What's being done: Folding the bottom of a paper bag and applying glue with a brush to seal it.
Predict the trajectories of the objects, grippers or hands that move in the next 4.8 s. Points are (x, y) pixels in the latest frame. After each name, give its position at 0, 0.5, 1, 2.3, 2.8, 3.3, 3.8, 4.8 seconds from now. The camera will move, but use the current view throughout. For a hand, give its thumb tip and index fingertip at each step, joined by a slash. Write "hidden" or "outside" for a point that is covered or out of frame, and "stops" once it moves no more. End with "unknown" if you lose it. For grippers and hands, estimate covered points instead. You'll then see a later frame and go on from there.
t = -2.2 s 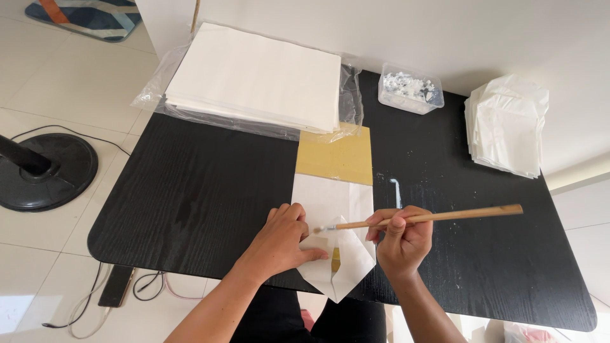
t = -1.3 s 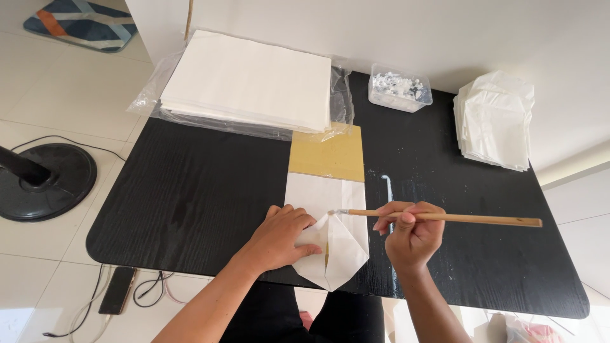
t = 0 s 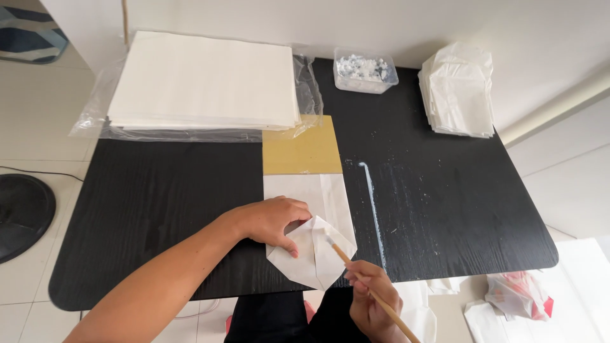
wooden glue brush: (370, 290) (347, 279) (365, 281) (360, 271) (361, 266) (364, 266) (358, 264) (353, 269)
left hand: (297, 259)/(290, 232) (294, 264)/(298, 236) (294, 262)/(303, 228) stops
right hand: (362, 287)/(365, 285) (340, 279)/(341, 277) (362, 288)/(366, 287) (367, 288)/(367, 281) (370, 283)/(372, 279) (371, 281)/(373, 276) (370, 279)/(370, 275) (357, 279)/(356, 277)

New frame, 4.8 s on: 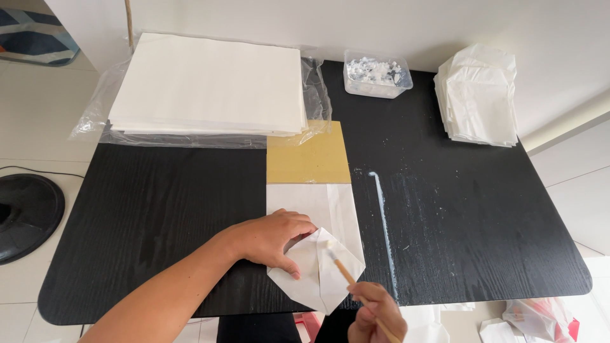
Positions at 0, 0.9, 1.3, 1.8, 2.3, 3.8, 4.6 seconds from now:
wooden glue brush: (363, 296) (346, 298) (389, 296) (335, 298) (353, 292) (351, 288) (365, 285)
right hand: (368, 309)/(366, 305) (351, 309)/(353, 303) (405, 310)/(399, 315) (345, 309)/(347, 303) (361, 306)/(362, 299) (365, 302)/(368, 299) (382, 304)/(382, 303)

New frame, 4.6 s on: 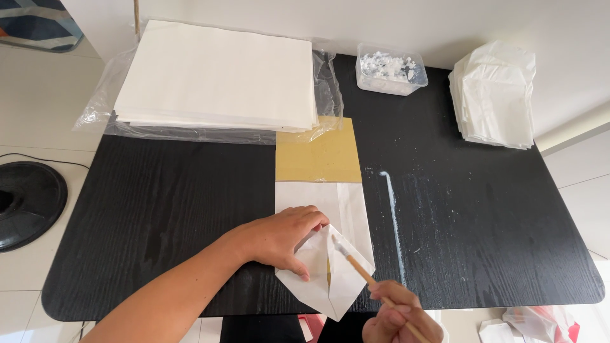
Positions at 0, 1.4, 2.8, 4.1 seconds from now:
wooden glue brush: (379, 291) (482, 241) (419, 92) (419, 92)
white paper bag on yellow template: (322, 211) (323, 212) (322, 215) (320, 223)
left hand: (307, 284)/(322, 235) (310, 283)/(304, 246) (306, 282)/(299, 245) (316, 322)/(320, 262)
right hand: (395, 309)/(395, 308) (474, 229)/(482, 225) (422, 137)/(442, 118) (347, 297)/(324, 276)

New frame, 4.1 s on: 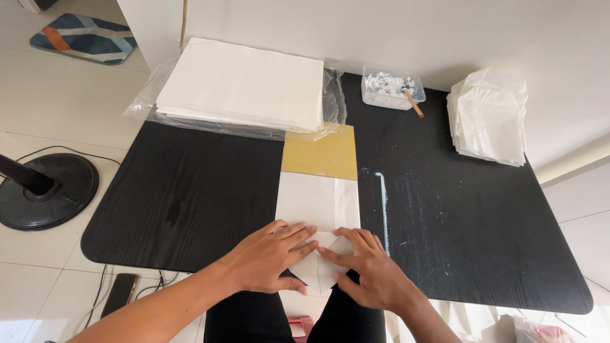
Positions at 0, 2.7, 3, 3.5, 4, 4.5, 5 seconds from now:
wooden glue brush: (413, 103) (429, 71) (424, 75) (423, 73) (468, 70) (453, 159) (416, 253)
right hand: (337, 272)/(318, 252) (436, 72)/(429, 74) (430, 76)/(424, 79) (427, 73)/(420, 78) (489, 67)/(476, 74) (459, 156)/(451, 152) (400, 262)/(393, 262)

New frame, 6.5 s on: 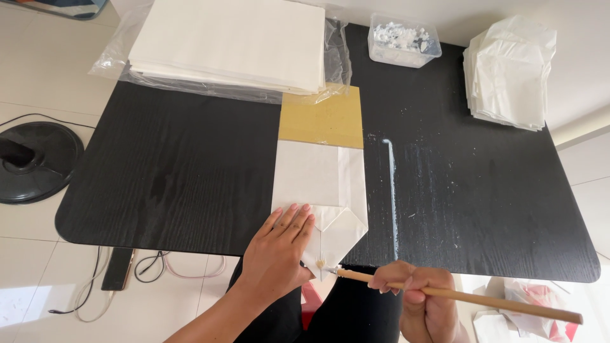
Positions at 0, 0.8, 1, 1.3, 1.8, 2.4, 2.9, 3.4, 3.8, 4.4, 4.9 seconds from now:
wooden glue brush: (448, 293) (445, 295) (452, 306) (450, 308) (442, 301) (442, 246) (451, 242) (450, 238) (407, 235) (410, 246) (470, 262)
left hand: (309, 264)/(312, 217) (319, 260)/(311, 217) (318, 257)/(312, 217) (301, 249)/(311, 217) (330, 261)/(311, 216) (313, 265)/(313, 215) (310, 267)/(313, 216) (306, 266)/(305, 216) stops
right hand: (416, 288)/(410, 289) (413, 287)/(408, 288) (418, 302)/(411, 298) (422, 306)/(414, 304) (423, 299)/(417, 298) (429, 244)/(423, 245) (439, 238)/(437, 243) (431, 241)/(426, 239) (388, 232)/(389, 235) (385, 240)/(385, 244) (439, 252)/(442, 259)

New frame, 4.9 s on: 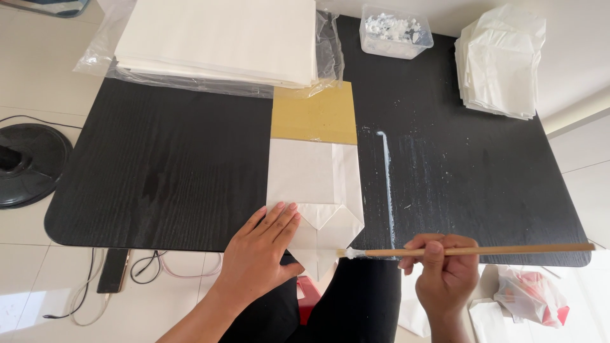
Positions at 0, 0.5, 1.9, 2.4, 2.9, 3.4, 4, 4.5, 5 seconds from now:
wooden glue brush: (465, 251) (406, 239) (425, 250) (427, 248) (435, 255) (439, 261) (455, 261) (433, 251) (419, 239)
left hand: (300, 262)/(298, 214) (302, 264)/(298, 213) (311, 267)/(298, 216) (316, 263)/(297, 216) (322, 264)/(297, 216) (315, 267)/(298, 217) (322, 266)/(297, 216) (319, 265)/(298, 217) (319, 260)/(298, 216)
right hand: (435, 241)/(438, 249) (388, 234)/(386, 237) (403, 245)/(403, 250) (406, 242)/(405, 247) (412, 251)/(412, 255) (420, 257)/(415, 261) (432, 256)/(430, 261) (413, 244)/(413, 252) (402, 233)/(401, 239)

